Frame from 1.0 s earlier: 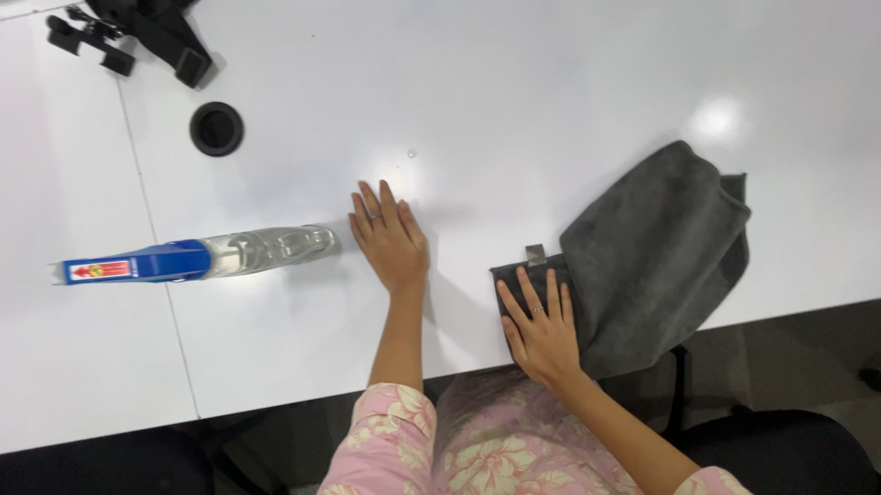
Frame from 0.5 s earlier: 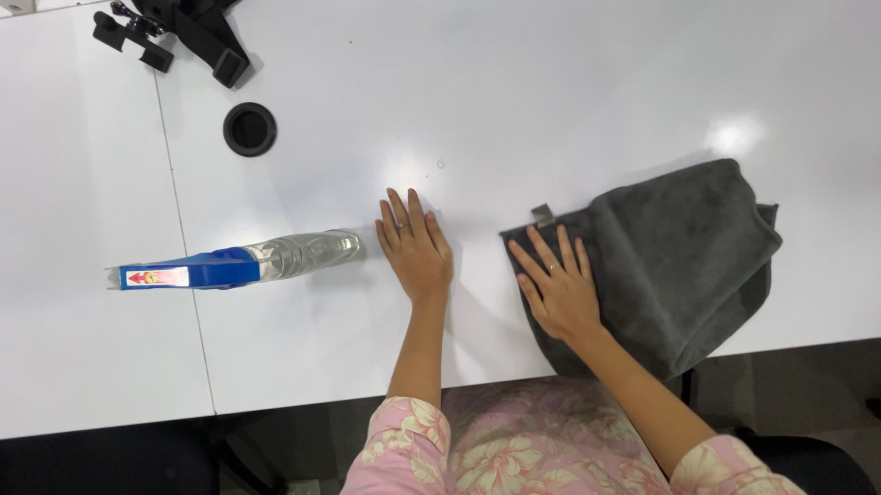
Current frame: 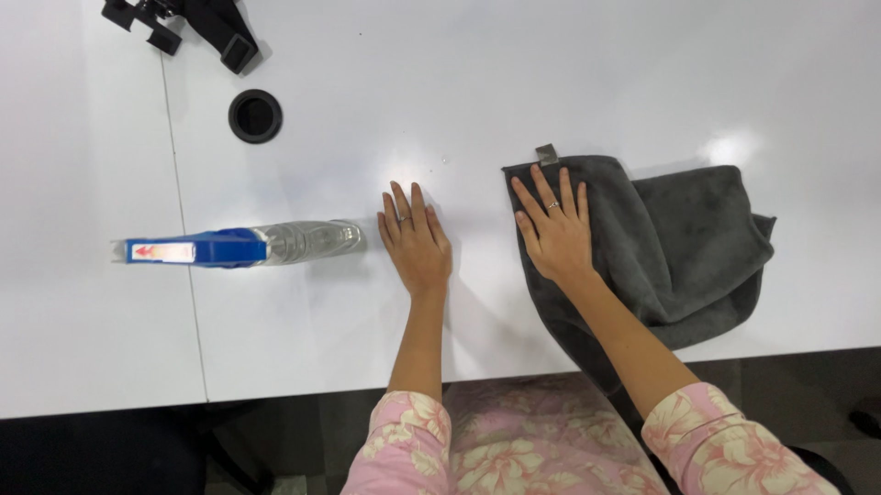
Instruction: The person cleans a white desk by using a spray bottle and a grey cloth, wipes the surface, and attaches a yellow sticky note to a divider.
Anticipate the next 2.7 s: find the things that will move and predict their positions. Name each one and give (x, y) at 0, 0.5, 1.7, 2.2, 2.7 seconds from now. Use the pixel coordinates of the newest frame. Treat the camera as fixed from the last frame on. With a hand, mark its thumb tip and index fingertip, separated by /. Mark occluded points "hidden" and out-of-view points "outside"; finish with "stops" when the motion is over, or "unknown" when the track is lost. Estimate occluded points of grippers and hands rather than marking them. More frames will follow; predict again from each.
grey cloth: (636, 258) (653, 248) stops
clear spray bottle with blue head: (264, 245) (264, 245) (625, 335) (614, 392) (607, 381)
left hand: (427, 210)/(413, 185) (383, 274)/(370, 251) (366, 257)/(348, 236) (435, 292)/(359, 234) (436, 305)/(360, 243)
right hand: (521, 212)/(516, 179) (389, 248)/(394, 170) (560, 315)/(572, 296) (524, 390)/(528, 348) (536, 376)/(528, 358)

